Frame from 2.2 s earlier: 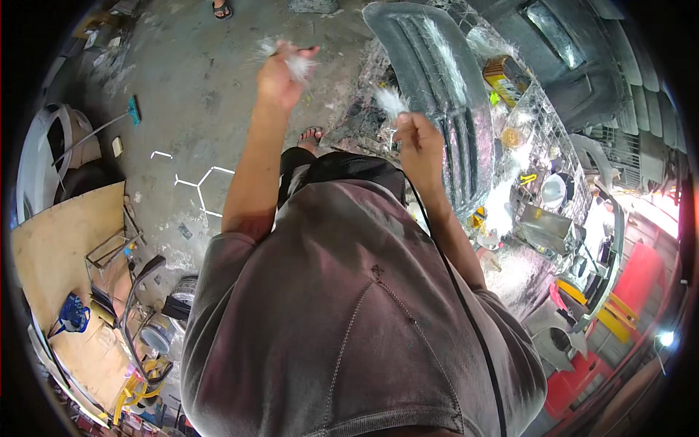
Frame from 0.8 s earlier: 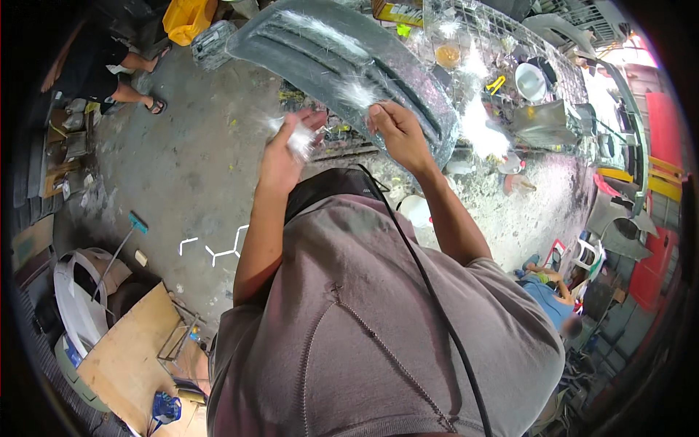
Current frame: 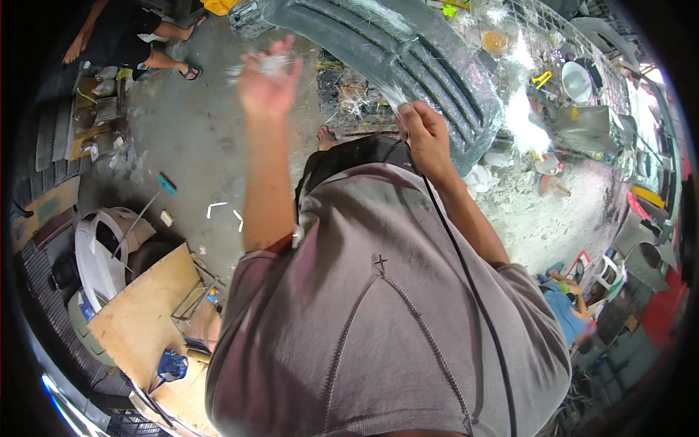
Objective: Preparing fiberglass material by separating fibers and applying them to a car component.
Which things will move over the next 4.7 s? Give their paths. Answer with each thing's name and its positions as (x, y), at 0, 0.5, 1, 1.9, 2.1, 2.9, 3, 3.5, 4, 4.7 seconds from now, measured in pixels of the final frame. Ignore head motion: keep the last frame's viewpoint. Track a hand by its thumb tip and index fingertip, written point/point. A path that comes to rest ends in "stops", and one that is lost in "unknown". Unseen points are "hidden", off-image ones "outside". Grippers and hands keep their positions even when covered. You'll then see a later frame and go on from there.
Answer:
white fiberglass bundle: (268, 66) (345, 81) (291, 82) (252, 204) (254, 206) (264, 219) (263, 219) (258, 215) (257, 214) (399, 96)
white fiberglass tuft: (398, 98) (378, 93) (357, 88) (425, 47) (433, 55) (424, 47) (422, 50) (421, 46) (421, 46) hidden
left hand: (259, 50)/(276, 48) (332, 56)/(358, 61) (270, 65)/(276, 71) (237, 196)/(243, 197) (241, 198)/(247, 200) (248, 208)/(256, 210) (249, 209)/(257, 210) (243, 204)/(249, 206) (241, 201)/(248, 204) (390, 61)/(415, 74)
right hand: (401, 105)/(395, 121) (358, 84)/(364, 90) (374, 99)/(377, 113) (435, 56)/(446, 65) (441, 65)/(449, 67) (440, 57)/(435, 44) (438, 60)/(432, 48) (425, 62)/(427, 53) (438, 57)/(435, 52) (409, 96)/(399, 101)

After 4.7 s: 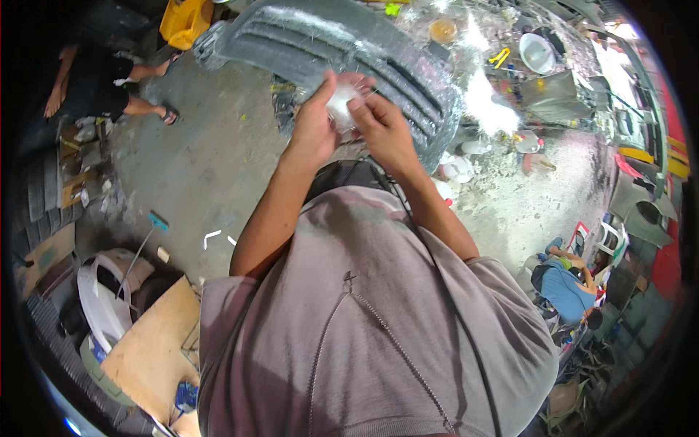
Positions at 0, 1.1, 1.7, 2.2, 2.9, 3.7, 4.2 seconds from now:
white fiberglass bundle: (342, 106) (277, 126) (250, 194) (249, 189) (260, 196) (256, 195) (256, 201)
white fiberglass tuft: hidden (396, 97) (382, 60) (368, 52) (381, 57) stops
left hand: (327, 74)/(354, 81) (258, 103)/(267, 110) (231, 176)/(240, 182) (233, 169)/(242, 176) (244, 175)/(252, 183) (241, 174)/(248, 182) (241, 180)/(249, 188)
right hand: (350, 104)/(344, 111) (406, 107)/(409, 116) (394, 66)/(401, 65) (366, 67)/(376, 58) (391, 60)/(390, 56) (395, 64)/(399, 58) (393, 60)/(400, 53)

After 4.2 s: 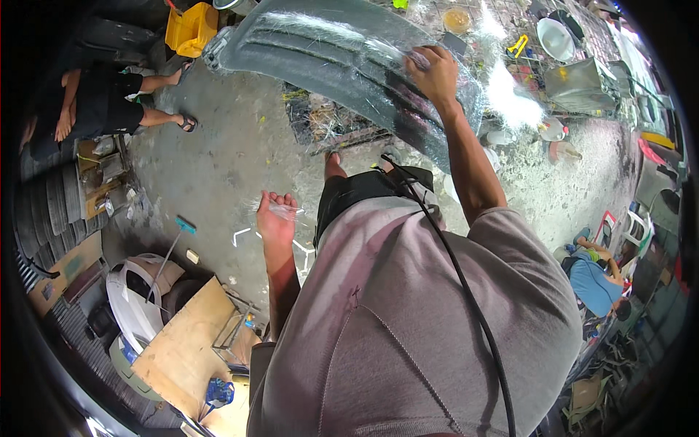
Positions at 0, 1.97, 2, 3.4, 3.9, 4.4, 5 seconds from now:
white fiberglass bundle: (280, 210) (303, 130) (309, 131) (299, 128) (330, 133) (231, 179) (310, 131)
white fiberglass tuft: hidden (355, 98) (352, 95) hidden hidden (379, 119) (378, 119)
left hand: (263, 191)/(271, 198) (264, 95)/(291, 98) (271, 97)/(302, 98) (281, 111)/(305, 108) (306, 98)/(315, 109) (213, 162)/(223, 164) (292, 108)/(307, 118)
right hand: (408, 57)/(414, 49) (370, 112)/(366, 119) (368, 111)/(363, 117) (311, 140)/(311, 118) (334, 126)/(340, 131) (389, 128)/(394, 141) (319, 137)/(318, 132)

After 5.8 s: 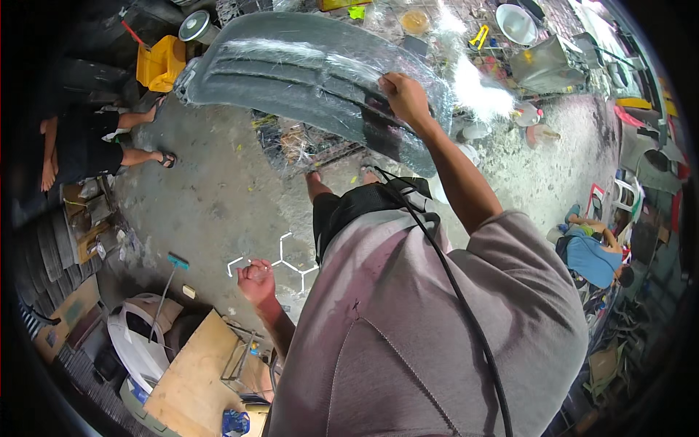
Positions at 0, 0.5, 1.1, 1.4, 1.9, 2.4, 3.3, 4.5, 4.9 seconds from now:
white fiberglass bundle: (257, 273) (260, 281) (271, 168) (273, 149) (241, 144) (251, 169) (234, 139) (242, 151) (231, 183)
left hand: (236, 267)/(244, 278) (240, 276)/(250, 288) (232, 158)/(260, 147) (241, 127)/(267, 114) (197, 144)/(233, 129) (205, 151)/(231, 158) (205, 151)/(250, 131) (165, 183)/(200, 147) (181, 178)/(198, 169)
right hand: (385, 83)/(388, 85) (376, 94)/(383, 85) (304, 148)/(296, 129) (289, 154)/(288, 156) (302, 133)/(297, 134) (267, 156)/(268, 146) (257, 149)/(262, 151) (259, 159)/(265, 168) (245, 185)/(252, 192)

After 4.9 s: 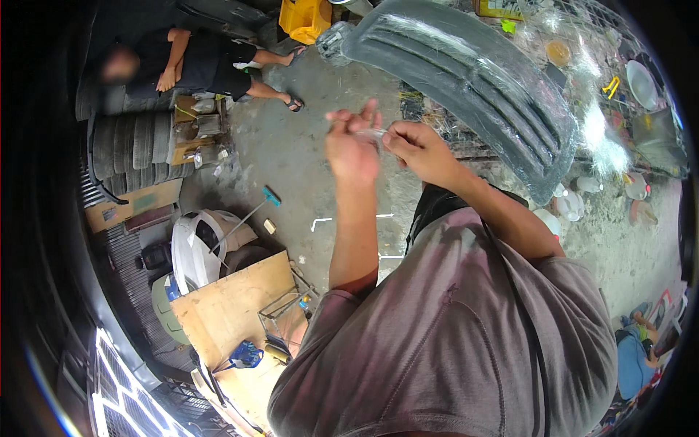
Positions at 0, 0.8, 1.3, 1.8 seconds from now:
white fiberglass bundle: (371, 133) (356, 140) (383, 114) (511, 109)
left hand: (324, 112)/(344, 110) (331, 125)/(355, 125) (367, 119)/(364, 106) (326, 203)/(337, 201)
right hand: (385, 140)/(388, 148) (371, 139)/(373, 128) (397, 120)/(394, 118) (517, 113)/(517, 109)

